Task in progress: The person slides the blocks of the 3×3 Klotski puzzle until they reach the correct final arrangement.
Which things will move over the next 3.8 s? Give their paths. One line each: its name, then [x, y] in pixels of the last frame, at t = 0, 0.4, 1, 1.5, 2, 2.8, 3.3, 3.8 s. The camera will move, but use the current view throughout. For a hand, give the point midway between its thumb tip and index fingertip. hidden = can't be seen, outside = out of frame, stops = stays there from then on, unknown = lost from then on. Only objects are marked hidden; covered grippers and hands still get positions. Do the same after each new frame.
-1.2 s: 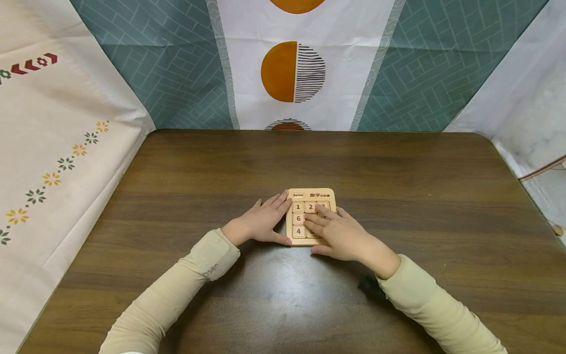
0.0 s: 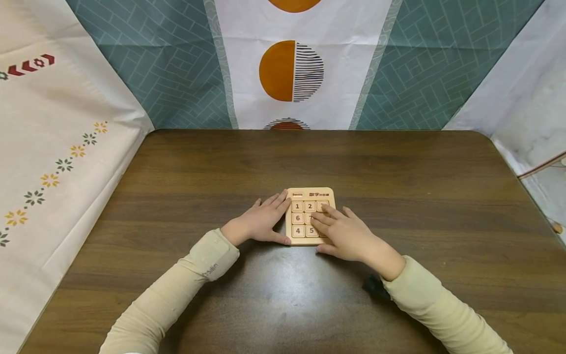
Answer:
wooden number 8 tile: [324, 231] [324, 231] [324, 221] stops
right hand: [311, 236] [324, 248] [324, 239] [317, 243] [316, 249] [317, 250] [300, 251] unknown

